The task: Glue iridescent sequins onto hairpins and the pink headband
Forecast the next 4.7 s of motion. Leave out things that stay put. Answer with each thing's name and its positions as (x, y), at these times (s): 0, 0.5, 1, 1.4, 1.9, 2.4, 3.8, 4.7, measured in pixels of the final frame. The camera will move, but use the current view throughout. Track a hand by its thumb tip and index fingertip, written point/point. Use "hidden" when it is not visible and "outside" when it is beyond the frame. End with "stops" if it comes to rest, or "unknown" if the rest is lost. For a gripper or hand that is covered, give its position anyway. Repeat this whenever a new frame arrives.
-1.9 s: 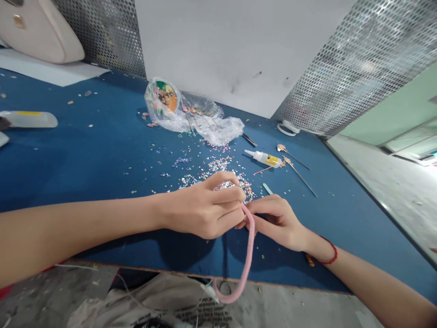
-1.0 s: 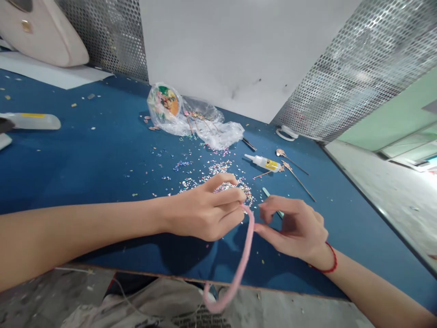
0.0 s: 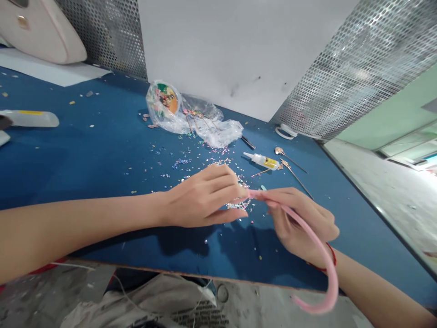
pink headband: (300, 221) (286, 195) (269, 194) (255, 173) (249, 175) (249, 191) (249, 176) (248, 164)
left hand: (242, 210)/(246, 202) (241, 197)/(236, 205) (235, 189)/(230, 201) (228, 163)/(226, 173) (235, 169)/(234, 175) (240, 191)/(247, 191) (232, 170)/(222, 184) (233, 162)/(231, 182)
right hand: (265, 202)/(256, 198) (261, 190)/(254, 188) (258, 195)/(257, 187) (275, 168)/(264, 163) (261, 183)/(256, 201) (255, 195)/(266, 213) (264, 196)/(263, 203) (264, 185)/(254, 188)

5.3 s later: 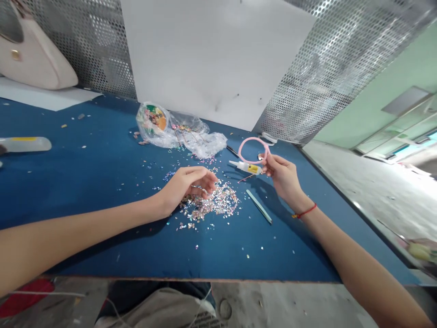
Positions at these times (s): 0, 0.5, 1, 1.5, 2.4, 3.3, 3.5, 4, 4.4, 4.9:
left hand: (212, 171)/(217, 184) (205, 170)/(209, 178) (215, 199)/(220, 177) (225, 231)/(239, 203) (214, 195)/(223, 179) (235, 205)/(241, 190) (225, 192)/(232, 181) (225, 182)/(225, 168) (238, 208)/(244, 195) (219, 189)/(226, 176)
right hand: (265, 156)/(261, 159) (268, 160)/(263, 158) (256, 166)/(249, 165) (255, 166)/(249, 164) (252, 168)/(247, 167) (249, 169)/(245, 169) stops

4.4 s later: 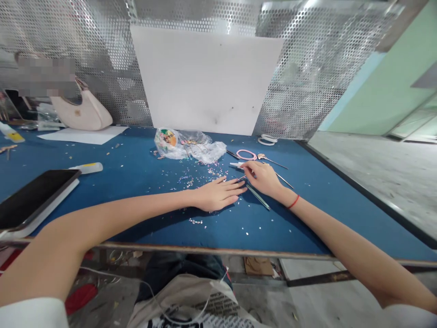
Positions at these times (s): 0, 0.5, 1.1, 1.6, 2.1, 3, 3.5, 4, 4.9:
gold fan-shaped hairpin: (265, 159) (265, 159) (265, 159) (265, 159) (265, 159) (267, 159) (276, 144) (235, 148) (206, 163)
left hand: (238, 199)/(245, 189) (222, 186)/(228, 176) (225, 193)/(235, 184) (231, 183)/(237, 175) (227, 196)/(239, 187) (221, 195)/(232, 188) (218, 198)/(230, 190) (218, 183)/(226, 179) (213, 165)/(219, 177)
right hand: (246, 169)/(242, 169) (246, 168)/(241, 169) (246, 168)/(241, 169) (245, 168)/(240, 168) (271, 153)/(268, 153) (279, 164)/(278, 164) (286, 154)/(282, 152) (254, 159)/(249, 158) (237, 171)/(236, 178)

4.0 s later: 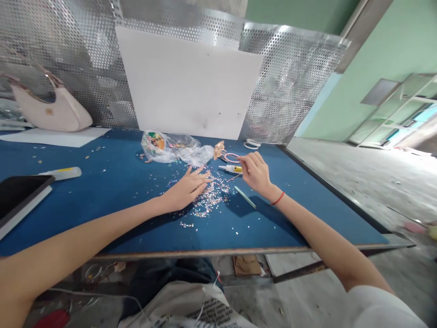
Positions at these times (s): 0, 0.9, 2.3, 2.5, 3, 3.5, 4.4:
gold fan-shaped hairpin: (224, 152) (194, 166) (199, 167) stops
small glue bottle with yellow label: (233, 169) (233, 169) (234, 166) (235, 166) (235, 163) (241, 159) (240, 161)
left hand: (208, 186)/(215, 182) (204, 168)/(210, 180) (204, 172)/(212, 183) stops
right hand: (242, 162)/(237, 162) (226, 173)/(225, 181) (235, 168)/(238, 168) (234, 169)/(237, 168) (235, 166)/(238, 166) (245, 156)/(245, 158) (244, 157)/(245, 161)

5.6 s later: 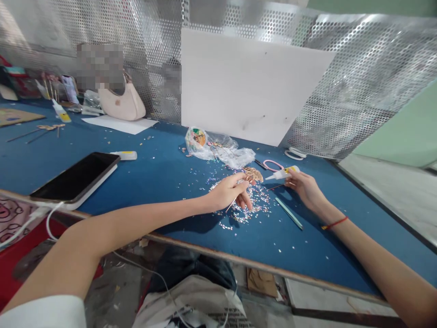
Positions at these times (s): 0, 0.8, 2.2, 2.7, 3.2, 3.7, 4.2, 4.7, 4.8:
gold fan-shaped hairpin: (249, 179) (248, 183) (255, 187) (255, 191) (267, 226) (262, 229) (269, 230) stops
small glue bottle with yellow label: (284, 174) (286, 156) (276, 160) (276, 160) (292, 153) (283, 159) (296, 201) (287, 201) (288, 201)
left hand: (251, 182)/(256, 185) (249, 186)/(254, 188) (252, 190)/(253, 194) (253, 193)/(254, 198) (252, 228)/(259, 224) (251, 230)/(250, 220) (290, 191)/(293, 183) (292, 218)/(294, 187) (294, 221)/(293, 186)
right hand: (288, 169)/(286, 172) (293, 149)/(285, 151) (272, 158)/(271, 157) (276, 154)/(277, 154) (294, 144)/(290, 146) (286, 150)/(279, 154) (300, 202)/(284, 199) (285, 208)/(276, 197) (287, 209)/(279, 195)

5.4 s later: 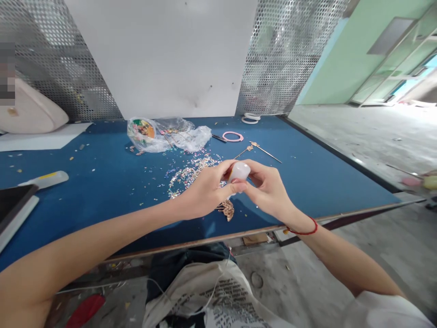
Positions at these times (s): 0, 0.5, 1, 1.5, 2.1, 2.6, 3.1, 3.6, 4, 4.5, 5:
small glue bottle with yellow label: (239, 174) (238, 175) (240, 176) (242, 190) (247, 193) (245, 189) (244, 188) (237, 176) (237, 178) (241, 182) (246, 184)
left hand: (247, 186)/(247, 171) (237, 187)/(248, 168) (247, 188)/(250, 169) (253, 205)/(253, 183) (256, 214)/(257, 188) (255, 208)/(254, 186) (252, 206)/(252, 182) (244, 192)/(246, 170) (246, 190)/(244, 172) (213, 209)/(209, 210) (215, 211)/(211, 215)
right hand: (232, 183)/(231, 176) (232, 183)/(227, 174) (233, 185)/(229, 172) (236, 200)/(232, 188) (240, 203)/(237, 195) (236, 199)/(236, 193) (236, 196)/(235, 190) (231, 183)/(229, 176) (229, 183)/(230, 175) (236, 183)/(235, 179) (240, 189)/(240, 180)

